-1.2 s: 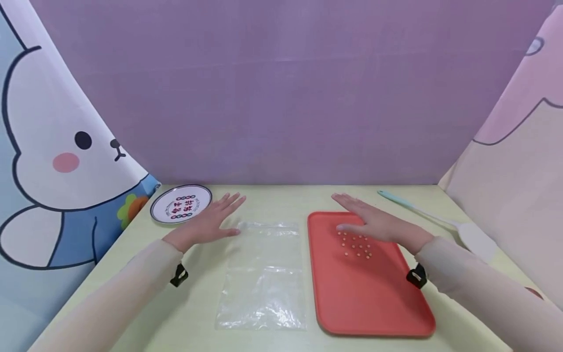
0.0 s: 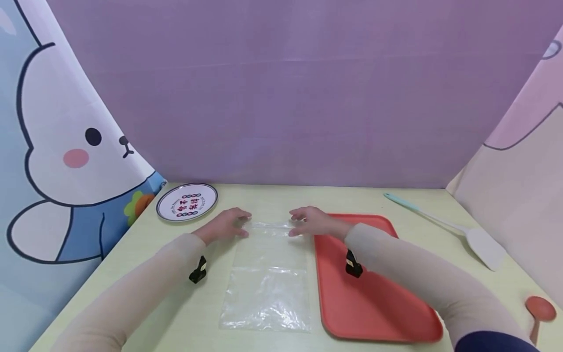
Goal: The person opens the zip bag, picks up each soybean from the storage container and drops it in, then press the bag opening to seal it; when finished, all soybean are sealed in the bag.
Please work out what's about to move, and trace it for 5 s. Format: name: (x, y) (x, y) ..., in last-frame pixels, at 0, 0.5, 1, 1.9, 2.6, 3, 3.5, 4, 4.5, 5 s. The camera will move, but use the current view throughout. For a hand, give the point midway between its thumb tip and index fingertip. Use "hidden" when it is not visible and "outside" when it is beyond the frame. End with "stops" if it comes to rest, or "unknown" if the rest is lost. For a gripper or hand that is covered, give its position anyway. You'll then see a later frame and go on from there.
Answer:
clear plastic zip bag: (267, 274) (271, 273) (274, 273) (275, 252) (270, 274) (269, 278) (268, 278) (269, 276) (273, 266) (273, 266)
left hand: (247, 225) (248, 229) (245, 229) (243, 207) (242, 227) (243, 233) (246, 231) (254, 221) (270, 219) (274, 221)
right hand: (288, 223) (286, 227) (290, 226) (297, 205) (301, 235) (301, 239) (285, 235) (284, 227) (285, 220) (284, 218)

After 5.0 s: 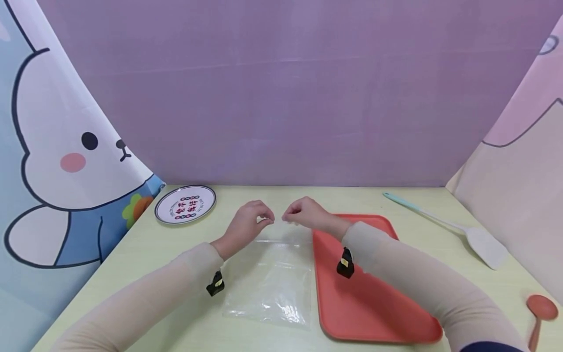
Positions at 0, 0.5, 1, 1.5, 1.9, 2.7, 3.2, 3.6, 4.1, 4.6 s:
clear plastic zip bag: (271, 268) (272, 270) (271, 271) (273, 272) (273, 272) (275, 276) stops
left hand: (272, 222) (272, 223) (271, 227) (272, 230) (273, 231) (284, 250) (288, 264) (292, 271) (290, 258) (285, 250)

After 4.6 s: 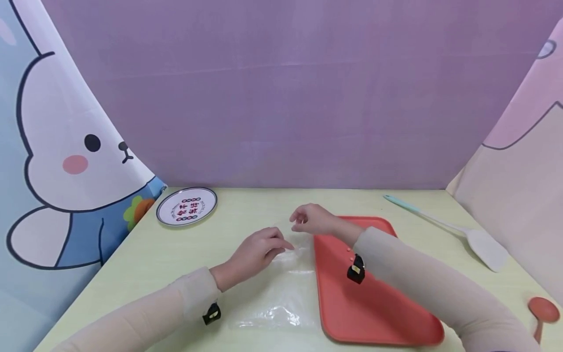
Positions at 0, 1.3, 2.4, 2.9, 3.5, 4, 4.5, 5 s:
soybean: hidden hidden (360, 236) (360, 236) (360, 236) (355, 223) (333, 219) (301, 226)
left hand: (286, 251) (263, 233) (269, 244) stops
right hand: (290, 227) (303, 230) (339, 215) (362, 231) (358, 236) (353, 224) (331, 220) (300, 226)

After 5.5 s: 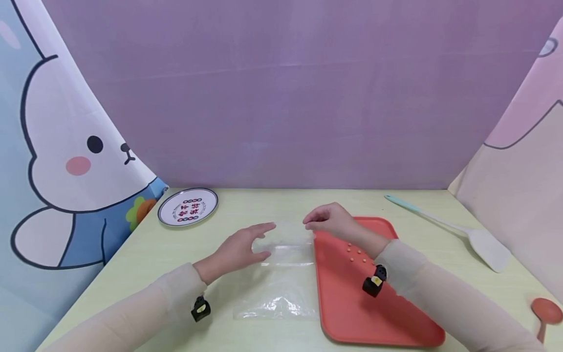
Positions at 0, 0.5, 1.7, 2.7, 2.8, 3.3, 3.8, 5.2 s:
soybean: (371, 242) (371, 242) (372, 241) (362, 225) (357, 224) (323, 221) (289, 228) hidden
right hand: (304, 226) (332, 224) (371, 240) (360, 226) (354, 225) (321, 222) (288, 229) (316, 223)

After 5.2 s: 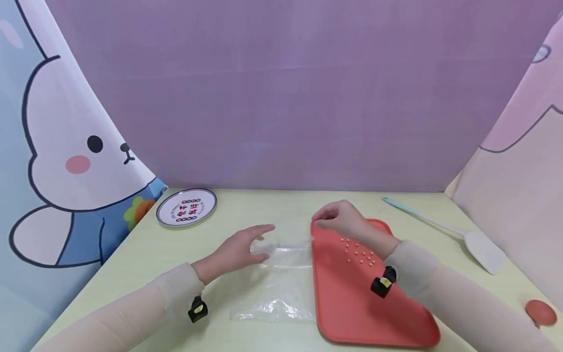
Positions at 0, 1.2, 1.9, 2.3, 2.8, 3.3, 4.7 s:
soybean: (347, 240) (347, 240) (350, 236) (348, 226) (330, 223) (304, 222) hidden
right hand: (313, 223) (348, 238) (348, 236) (347, 226) (328, 223) (302, 224) (317, 219)

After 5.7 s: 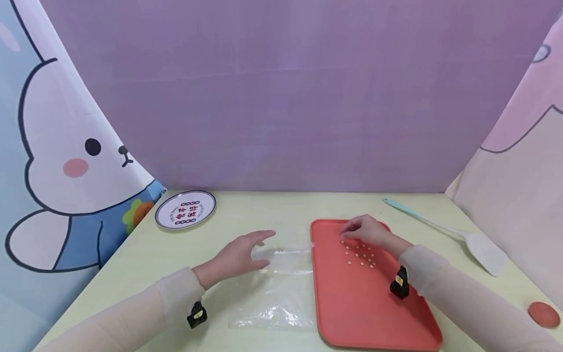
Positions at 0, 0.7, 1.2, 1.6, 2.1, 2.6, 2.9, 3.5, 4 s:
soybean: (342, 242) (343, 240) (337, 227) (323, 224) (296, 227) hidden hidden hidden hidden
right hand: (340, 236) (340, 241) (335, 227) (320, 225) (294, 229) (300, 227) (315, 227) (351, 232) (363, 241)

